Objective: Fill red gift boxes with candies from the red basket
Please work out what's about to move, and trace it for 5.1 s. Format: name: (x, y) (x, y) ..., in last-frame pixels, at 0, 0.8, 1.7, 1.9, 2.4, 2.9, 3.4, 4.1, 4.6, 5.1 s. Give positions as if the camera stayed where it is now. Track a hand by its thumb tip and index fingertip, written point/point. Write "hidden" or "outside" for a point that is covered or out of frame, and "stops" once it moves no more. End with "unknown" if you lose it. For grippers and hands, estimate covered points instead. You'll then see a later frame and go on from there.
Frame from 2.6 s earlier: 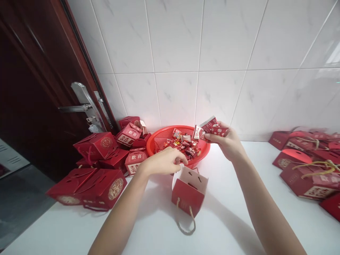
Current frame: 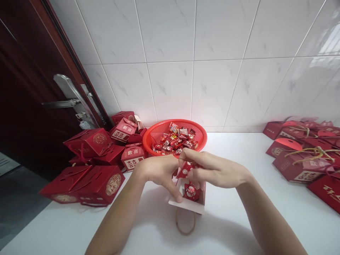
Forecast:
red gift box with tan rope handles: hidden (189, 192) (190, 189) (190, 189) (189, 188) (188, 190) (189, 191) (192, 191) (206, 191) (206, 191)
handful of red candy packets, one with white spots: (188, 177) (190, 187) (193, 185) (193, 185) hidden hidden hidden hidden hidden hidden
right hand: (190, 178)/(188, 174) (194, 168)/(191, 168) (203, 169)/(200, 173) (202, 176)/(203, 183) (211, 176)/(211, 176) (211, 176)/(205, 173) (199, 188)/(194, 172) (205, 176)/(200, 166) (217, 171)/(211, 167) (215, 175)/(216, 178)

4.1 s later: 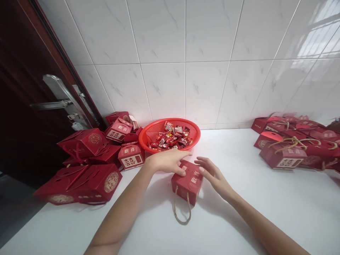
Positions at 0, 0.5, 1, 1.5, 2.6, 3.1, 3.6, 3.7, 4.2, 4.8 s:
red gift box with tan rope handles: (188, 182) (200, 181) (201, 182) (202, 183) (197, 181) (204, 179) (206, 180) (203, 181) (200, 178) (260, 178)
left hand: (185, 175)/(191, 160) (197, 172)/(207, 154) (199, 170)/(191, 157) (200, 170)/(189, 170) (211, 152)/(209, 138) (216, 155)/(201, 131) (206, 171)/(202, 165) (204, 174)/(200, 167) (202, 173)/(195, 167) (191, 165)/(189, 166)
right hand: (199, 167)/(194, 159) (210, 163)/(205, 160) (208, 167)/(209, 170) (213, 166)/(211, 172) (198, 154)/(192, 146) (199, 151)/(198, 142) (201, 156)/(201, 147) (200, 161)/(200, 152) (201, 153)/(196, 149) (275, 147)/(275, 144)

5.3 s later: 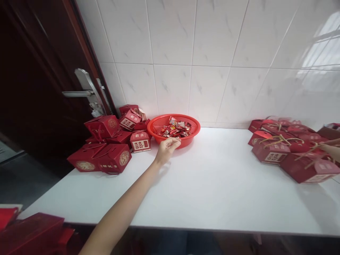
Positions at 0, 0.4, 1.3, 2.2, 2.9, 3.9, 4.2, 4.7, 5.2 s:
red gift box with tan rope handles: (269, 162) (284, 165) stops
dark red gift box with gold emblem and red cord handles: (114, 158) (114, 158) (116, 161) (180, 150) (179, 149) (190, 154) (188, 151) (185, 150) (182, 149)
left hand: (181, 142)/(180, 144) (172, 138)/(172, 140) (121, 155)/(116, 149) (180, 152)/(180, 159) (183, 166)/(191, 165) (192, 167)/(197, 160) (184, 160)/(185, 150) (179, 159)/(181, 145) (178, 159)/(176, 145)

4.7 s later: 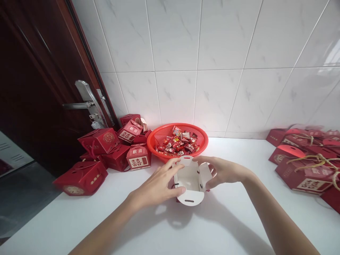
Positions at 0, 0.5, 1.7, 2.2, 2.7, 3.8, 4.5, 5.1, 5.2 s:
dark red gift box with gold emblem and red cord handles: (190, 181) (188, 181) (187, 172) stops
left hand: (184, 189)/(186, 166) (183, 187)/(180, 165) (184, 141)/(186, 141) (187, 132)/(187, 136) (176, 135)/(177, 139) (177, 136)/(181, 137) (178, 134)/(182, 131) stops
right hand: (206, 189)/(190, 161) (203, 185)/(189, 163) (189, 140)/(187, 135) (187, 137)/(187, 135) (188, 138)/(188, 136) (194, 136)/(188, 135) (192, 139)/(187, 133) (191, 134)/(193, 132) (190, 133)/(192, 132)

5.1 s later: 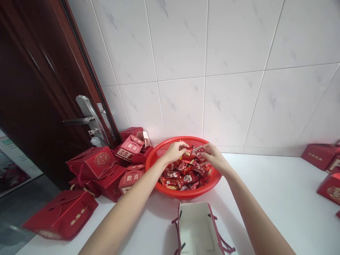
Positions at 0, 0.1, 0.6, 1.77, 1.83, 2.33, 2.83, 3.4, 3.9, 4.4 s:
left hand: (185, 150)/(189, 149) (185, 150)/(189, 149) (189, 149)/(190, 149) (178, 167)/(178, 160) (178, 167)/(178, 161) (179, 157)/(176, 161) (176, 160)/(176, 158) (182, 162)/(178, 159) (187, 145)/(184, 148) (177, 152)/(178, 154)
right hand: (201, 154)/(203, 151) (200, 153)/(202, 150) (200, 147)/(198, 148) (204, 144)/(203, 145) stops

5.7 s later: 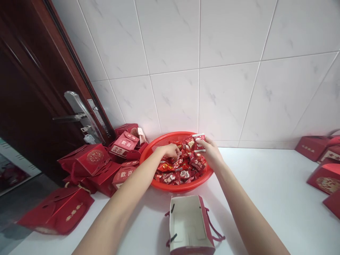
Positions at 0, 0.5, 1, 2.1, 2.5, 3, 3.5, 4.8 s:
handful of red and white wrapped candies: (198, 143) (198, 143) (200, 143) (205, 141) (204, 141) (203, 142) (201, 142) (200, 144)
left hand: (174, 160)/(177, 159) (183, 147)/(179, 149) (181, 146)/(181, 146) (197, 147)/(194, 148) (190, 144)/(187, 143) (190, 143)/(188, 141) (191, 141)/(192, 138) (184, 145)/(188, 146)
right hand: (196, 140)/(197, 140) (199, 139)/(200, 140) (199, 139)/(201, 140) (203, 138)/(206, 138) (200, 139)/(202, 138) (199, 140)/(201, 139) (196, 140)/(199, 138) (200, 142)/(202, 138)

